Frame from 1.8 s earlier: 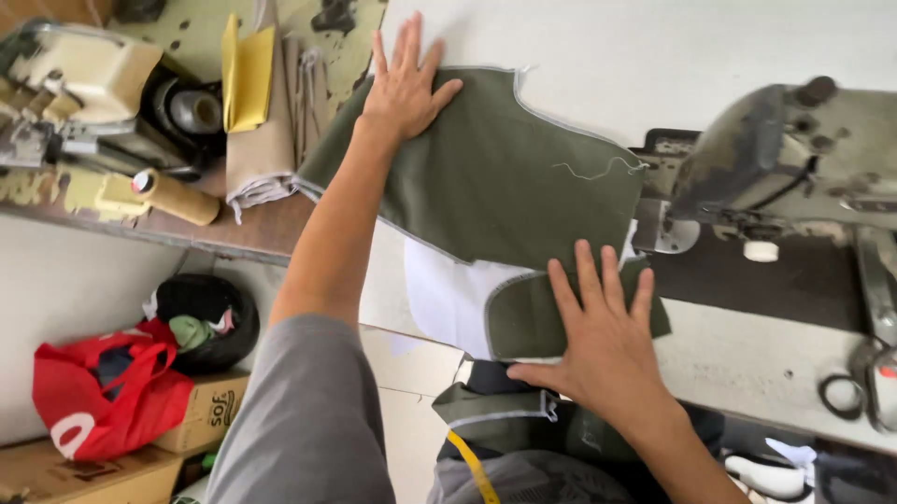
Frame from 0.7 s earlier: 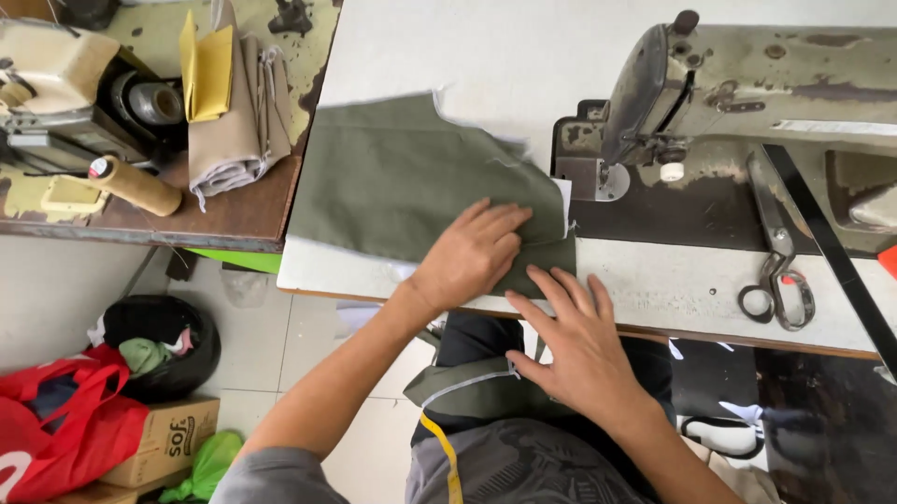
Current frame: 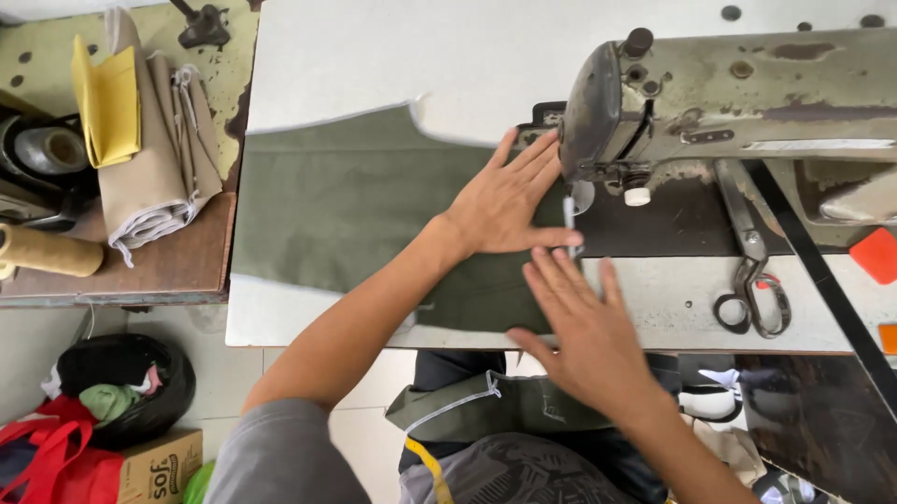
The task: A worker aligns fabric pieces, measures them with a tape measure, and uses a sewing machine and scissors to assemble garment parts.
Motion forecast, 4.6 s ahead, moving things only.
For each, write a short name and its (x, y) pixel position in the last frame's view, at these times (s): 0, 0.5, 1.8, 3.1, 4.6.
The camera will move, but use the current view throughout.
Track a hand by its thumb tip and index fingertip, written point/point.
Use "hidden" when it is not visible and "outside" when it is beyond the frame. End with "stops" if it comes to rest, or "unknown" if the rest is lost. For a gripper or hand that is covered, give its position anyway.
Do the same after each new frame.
olive green trouser panel with white pocket lining: (413, 217) (420, 213) (465, 201) (467, 169) (460, 187)
left hand: (582, 242)/(576, 148) (309, 244)/(286, 215) (454, 117)/(447, 74) (360, 219)/(355, 180) (380, 210)/(360, 220)
right hand: (507, 333)/(525, 265) (541, 315)/(553, 260) (508, 280)/(507, 276) (498, 259)/(498, 259) (492, 282)/(475, 290)

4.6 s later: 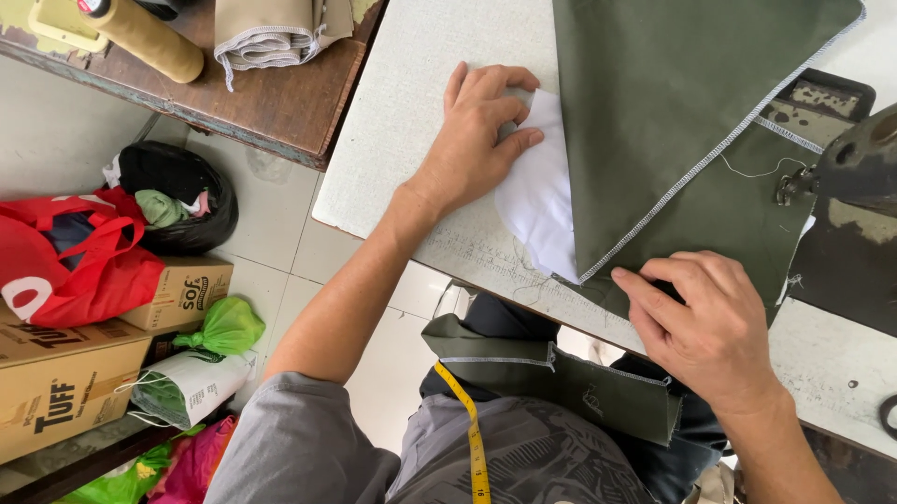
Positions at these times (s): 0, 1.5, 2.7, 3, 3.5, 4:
olive green trouser panel with white pocket lining: (666, 147) (660, 153) (643, 155) stops
left hand: (538, 135)/(512, 139) (527, 131)/(514, 134) (527, 172)/(511, 171) (525, 179)/(520, 107) (529, 170)/(521, 135) (531, 168)/(519, 143)
right hand: (644, 274)/(622, 277) (636, 281)/(603, 282) (634, 277)/(597, 275) stops

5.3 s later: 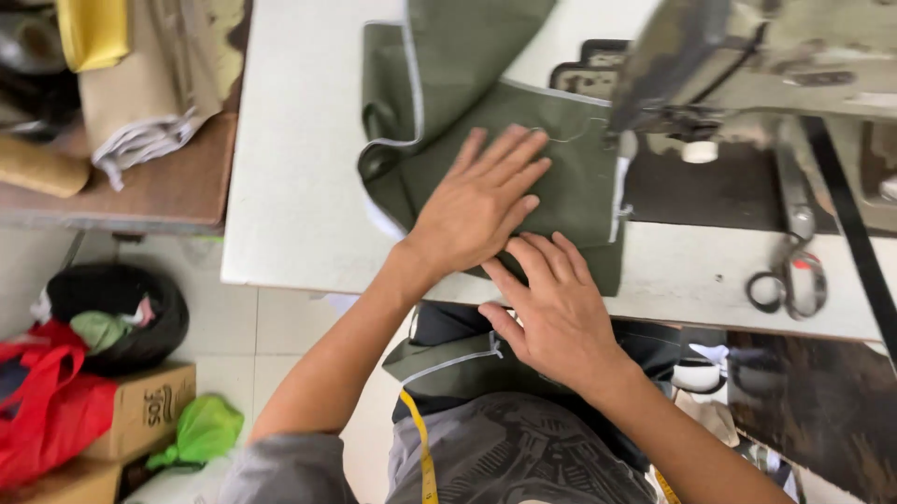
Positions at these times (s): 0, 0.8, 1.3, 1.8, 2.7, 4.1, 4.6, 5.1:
olive green trouser panel with white pocket lining: (469, 133) (439, 153) (445, 167) (428, 183) (352, 207) (484, 200) stops
large metal tailor scissors: (796, 231) (796, 231) (796, 231) (791, 217) (533, 280) hidden hidden (785, 198)
yellow tape measure: (423, 441) (423, 441) (423, 441) (423, 441) (423, 441) (423, 441) (370, 421) (330, 423)
left hand: (535, 199)/(546, 161) (549, 238)/(534, 169) (553, 272)/(537, 195) (554, 268)/(533, 185) (509, 301)/(485, 218) (407, 388)/(393, 416) (349, 314)/(357, 319) (287, 319)/(292, 328)
right hand: (483, 304)/(483, 258) (563, 244)/(594, 171) (570, 235)/(614, 165) (756, 282)/(791, 235) (536, 332)/(547, 270) (698, 453)/(685, 430) unknown

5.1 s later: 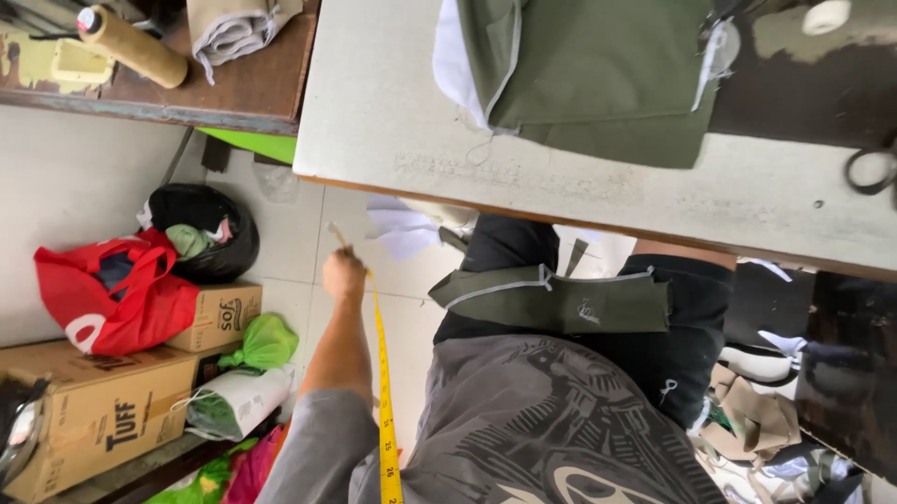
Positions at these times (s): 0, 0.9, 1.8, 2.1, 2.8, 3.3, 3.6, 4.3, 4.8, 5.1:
olive green trouser panel with white pocket lining: (568, 70) (568, 70) (568, 70) (568, 70) (485, 46) (491, 37) (479, 50) (473, 56) stops
yellow tape measure: (380, 343) (587, 247) (533, 286) (624, 340) (640, 131) (664, 63) (621, 63) (600, 157) (607, 109) (605, 134)
left hand: (350, 242)/(353, 252) (529, 194)/(551, 187) (365, 213)/(375, 208) (573, 289)/(590, 304) (589, 117)/(582, 51) (604, 79)/(618, 39) (566, 68)/(589, 34) (599, 106)/(604, 65) (609, 118)/(615, 78) (611, 130)/(617, 84)

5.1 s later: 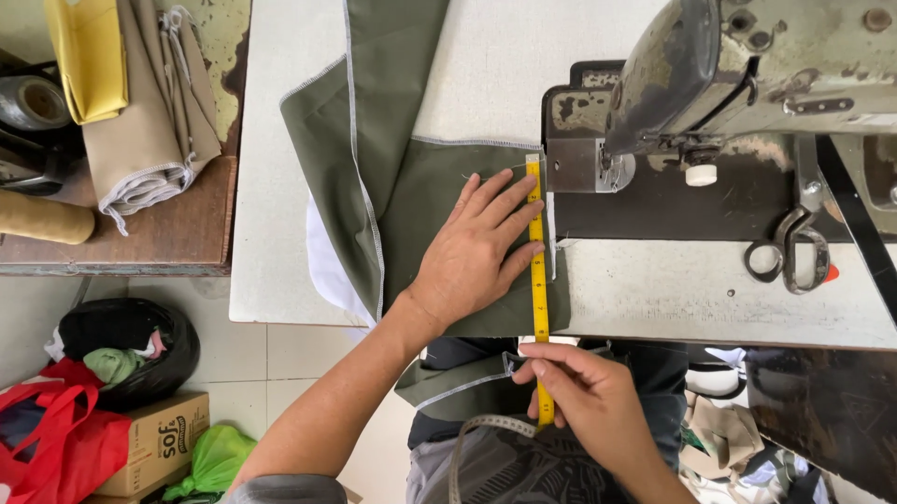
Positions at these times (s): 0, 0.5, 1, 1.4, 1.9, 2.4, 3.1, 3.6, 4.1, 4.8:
olive green trouser panel with white pocket lining: (399, 182) (399, 182) (399, 182) (399, 182) (399, 182) (406, 187) (449, 158) (458, 157) (463, 149) (464, 141)
yellow tape measure: (538, 266) (540, 272) (541, 275) (540, 275) (540, 273) (545, 350) (537, 397) stops
left hand: (542, 247)/(540, 205) (543, 255)/(541, 214) (545, 309)/(543, 213) (549, 323)/(542, 212) (549, 325)/(542, 212) (525, 252)/(534, 194) (595, 236)/(582, 156) (614, 246)/(597, 161) (614, 241)/(600, 155) (605, 237)/(595, 168)
right hand: (537, 367)/(516, 351) (540, 380)/(523, 362) (542, 379)/(525, 363) (542, 379)/(524, 363) (541, 377)/(523, 361) (568, 423)/(556, 394) (625, 157)/(645, 140) (669, 158)/(673, 133) (666, 152)/(665, 156) (615, 275)/(613, 239)

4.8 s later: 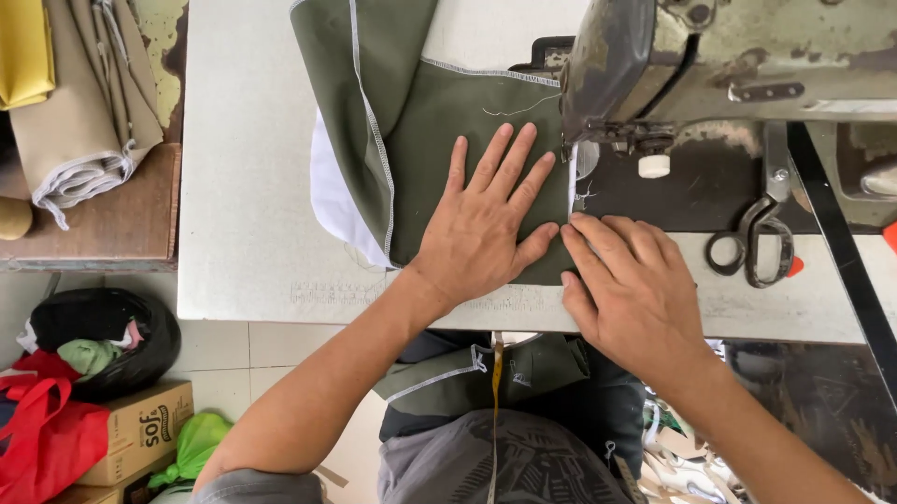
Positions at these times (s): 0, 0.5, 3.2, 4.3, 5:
olive green trouser panel with white pocket lining: (413, 126) (421, 93) (419, 52) (308, 172) (313, 178)
large metal tailor scissors: (774, 193) (774, 193) (774, 193) (531, 298) (553, 389)
left hand: (560, 228)/(552, 154) (564, 183)/(557, 107) (552, 142)/(537, 69) (456, 266)/(431, 242) (439, 247)/(437, 254)
right hand: (568, 269)/(568, 231) (579, 232)/(571, 193) unknown

